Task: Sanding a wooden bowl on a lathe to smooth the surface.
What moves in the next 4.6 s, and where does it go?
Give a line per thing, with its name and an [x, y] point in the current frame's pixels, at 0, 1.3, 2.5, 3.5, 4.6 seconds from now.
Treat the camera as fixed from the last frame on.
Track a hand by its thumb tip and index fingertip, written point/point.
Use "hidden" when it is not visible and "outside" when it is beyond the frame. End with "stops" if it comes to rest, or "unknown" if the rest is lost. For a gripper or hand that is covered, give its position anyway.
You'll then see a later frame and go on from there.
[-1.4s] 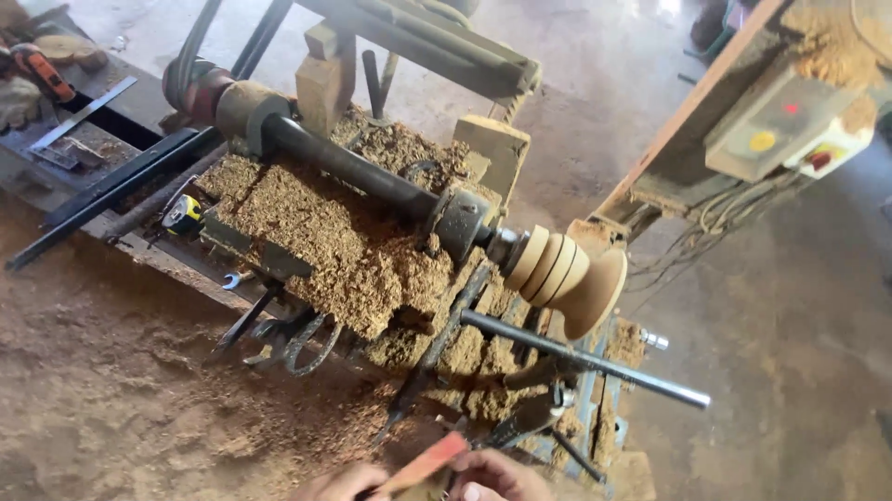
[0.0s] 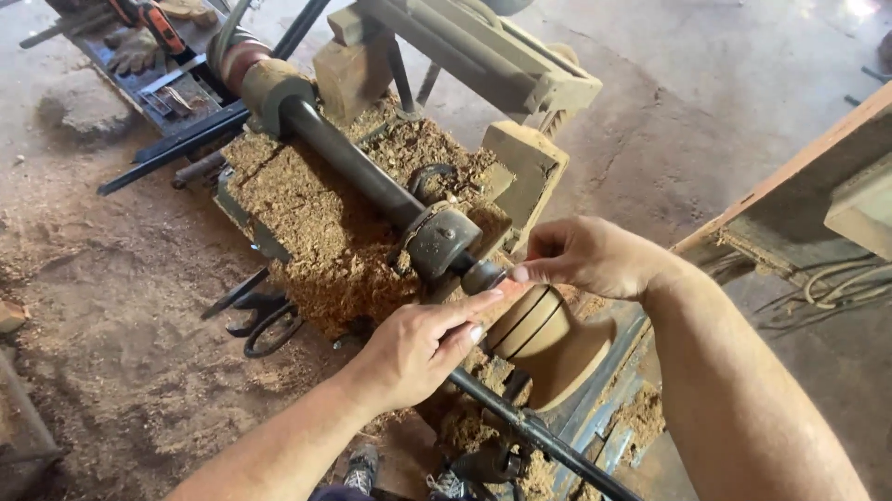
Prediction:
red sandpaper strip: [499, 299] [497, 298] [515, 323] [531, 333] [544, 336]
left hand: [470, 340]/[492, 310] [468, 333]/[498, 290] [495, 383]/[503, 326] [495, 385]/[526, 326] [510, 391]/[543, 330]
right hand: [517, 277]/[539, 284] [516, 276]/[538, 284] [529, 284]/[559, 303] [547, 303]/[557, 310] [551, 307]/[572, 319]

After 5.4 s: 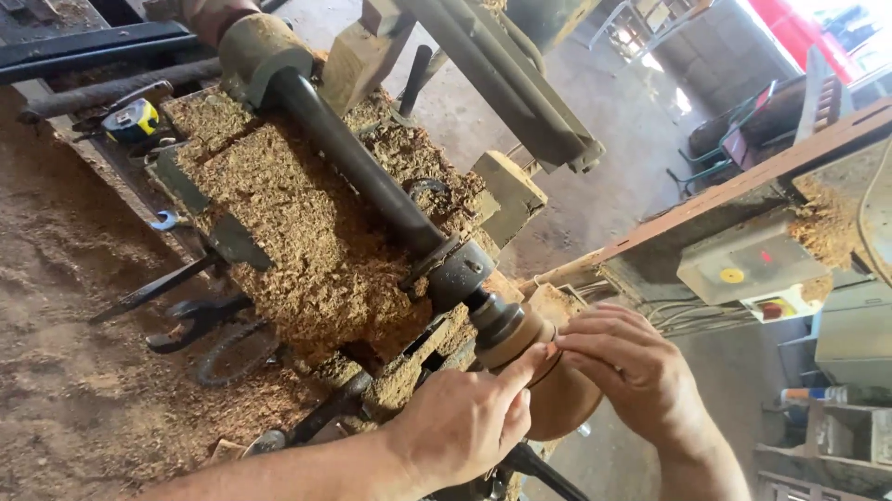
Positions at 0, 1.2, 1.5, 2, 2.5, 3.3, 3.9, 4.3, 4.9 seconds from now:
red sandpaper strip: [545, 356] [515, 395] [512, 394] [513, 390] [518, 375] [539, 395] [529, 389] [520, 389] [513, 396]
left hand: [526, 399]/[547, 341] [515, 423]/[531, 347] [512, 420]/[529, 348] [509, 411]/[528, 343] [521, 388]/[534, 339] [550, 420]/[553, 361] [539, 418]/[544, 352] [519, 418]/[538, 345] [515, 415]/[539, 344]
right hand: [565, 359]/[559, 347] [551, 357]/[535, 346] [550, 355]/[530, 344] [548, 351]/[532, 338] [560, 333]/[559, 327] [579, 355]/[574, 334] [562, 357]/[555, 336] [553, 357]/[545, 336] [551, 356]/[541, 333]

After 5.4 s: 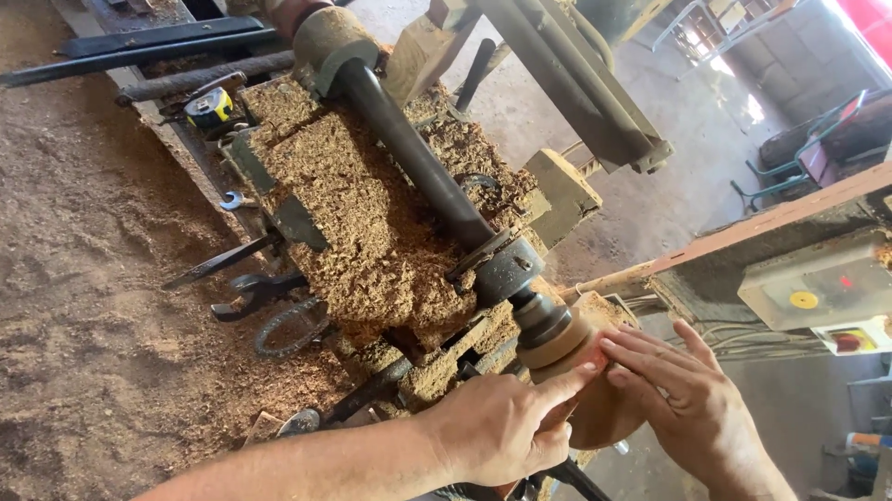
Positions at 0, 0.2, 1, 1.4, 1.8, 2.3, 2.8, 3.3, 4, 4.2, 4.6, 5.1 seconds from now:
red sandpaper strip: [560, 411] [569, 414] [564, 384] [561, 383] [572, 379] [573, 418] [580, 424] [611, 423] [597, 424] [617, 388] [619, 390] [622, 382]
left hand: [564, 431]/[595, 363] [562, 437]/[603, 371] [564, 401]/[587, 338] [559, 403]/[585, 339] [565, 401]/[591, 338] [583, 445]/[610, 368] [564, 444]/[618, 381] [588, 445]/[645, 390] [581, 442]/[625, 394] [580, 434]/[619, 392] [577, 437]/[617, 397] [567, 429]/[612, 388]
right hand: [617, 374]/[602, 344] [621, 389]/[608, 349] [600, 356]/[597, 338] [600, 354]/[598, 335] [605, 352]/[599, 333] [635, 378]/[614, 361] [640, 396]/[623, 363] [651, 377]/[648, 356] [630, 377]/[655, 380] [631, 376]/[649, 376] [634, 382]/[654, 383] [633, 375]/[655, 379]

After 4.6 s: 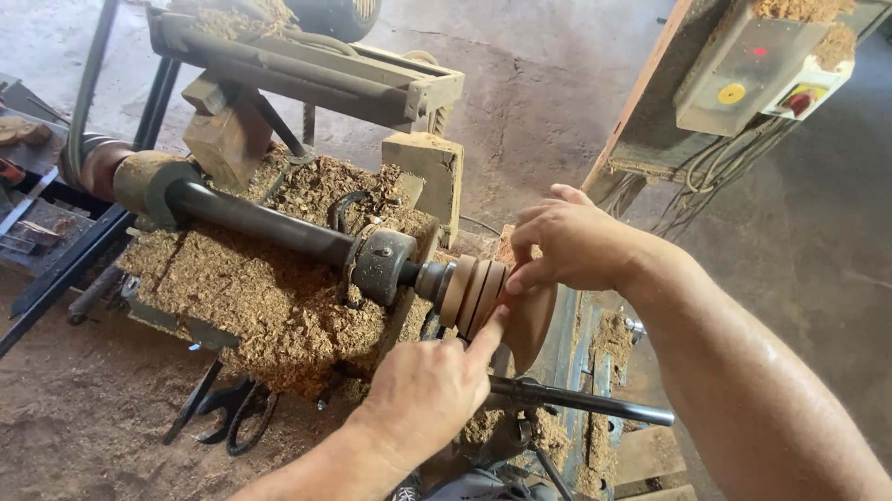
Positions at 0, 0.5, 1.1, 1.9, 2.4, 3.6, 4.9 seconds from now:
red sandpaper strip: [499, 306] [495, 299] [505, 305] [519, 328] [506, 357] [501, 355] [456, 411]
left hand: [483, 368]/[500, 313] [469, 367]/[490, 309] [481, 373]/[500, 311] [512, 392]/[513, 310] [486, 391]/[520, 315] [493, 395]/[516, 320] [430, 475]/[423, 400]
right hand: [507, 292]/[528, 281] [499, 288]/[525, 278] [509, 293]/[535, 278] [509, 303]/[534, 292] [508, 307]/[526, 299] [502, 313]/[522, 301] [498, 424]/[505, 412]

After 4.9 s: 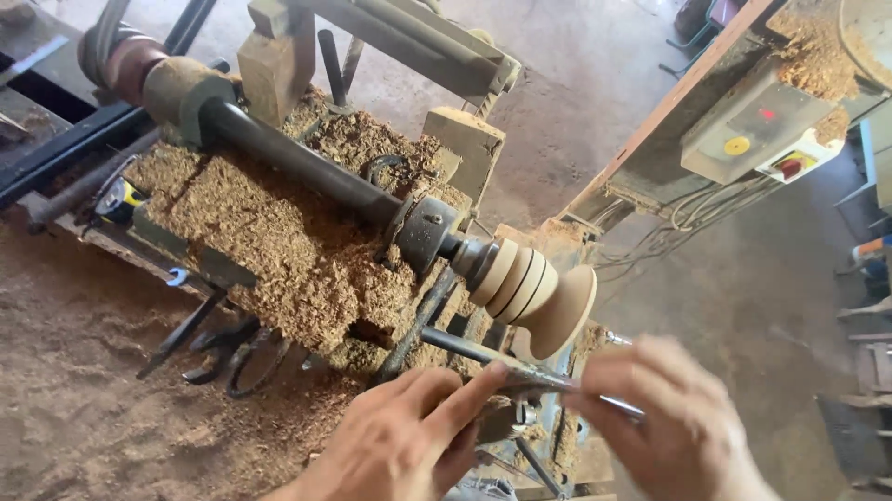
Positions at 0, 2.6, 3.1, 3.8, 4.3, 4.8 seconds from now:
red sandpaper strip: [523, 380] [310, 409] [471, 453] [530, 415] [546, 414] [566, 470]
left hand: [476, 439]/[497, 364] [426, 430]/[434, 419] [446, 472]/[438, 426] [566, 390]/[555, 310] [554, 386]/[566, 298] [517, 361]/[553, 307]
right hand: [566, 397]/[578, 387] [566, 446]/[568, 448] [531, 463]/[526, 459] [549, 302]/[559, 291] [555, 301]/[558, 276] [556, 292]/[562, 276]

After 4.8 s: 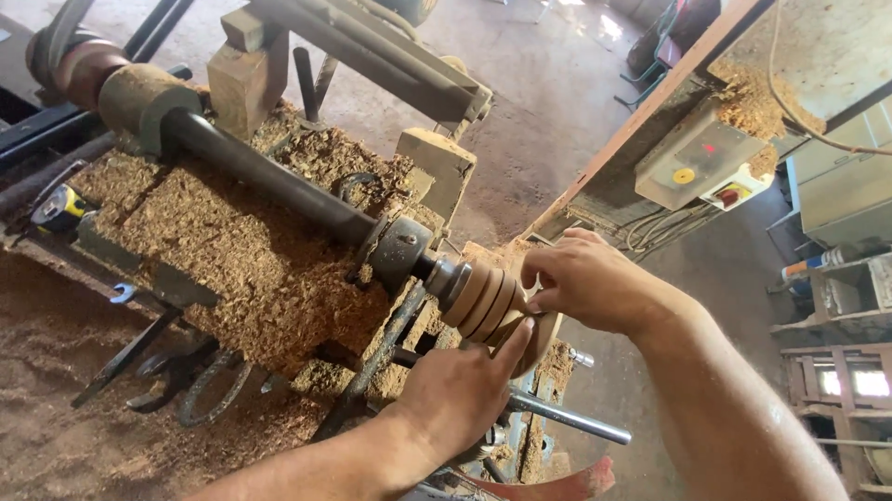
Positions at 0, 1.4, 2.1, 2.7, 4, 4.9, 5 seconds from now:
red sandpaper strip: [537, 488] [519, 447] [514, 460] [519, 469] [519, 469] [507, 483] [506, 483]
left hand: [489, 379]/[523, 325] [491, 381]/[527, 322] [477, 384]/[521, 333] [478, 381]/[511, 331] [466, 371]/[507, 313] [465, 372]/[504, 332] [463, 369]/[504, 330]
right hand: [526, 310]/[532, 294] [516, 312]/[545, 300] [518, 319]/[530, 306] [514, 317]/[528, 300] [513, 302]/[527, 290] [507, 330]/[504, 283] [506, 330]/[507, 285]

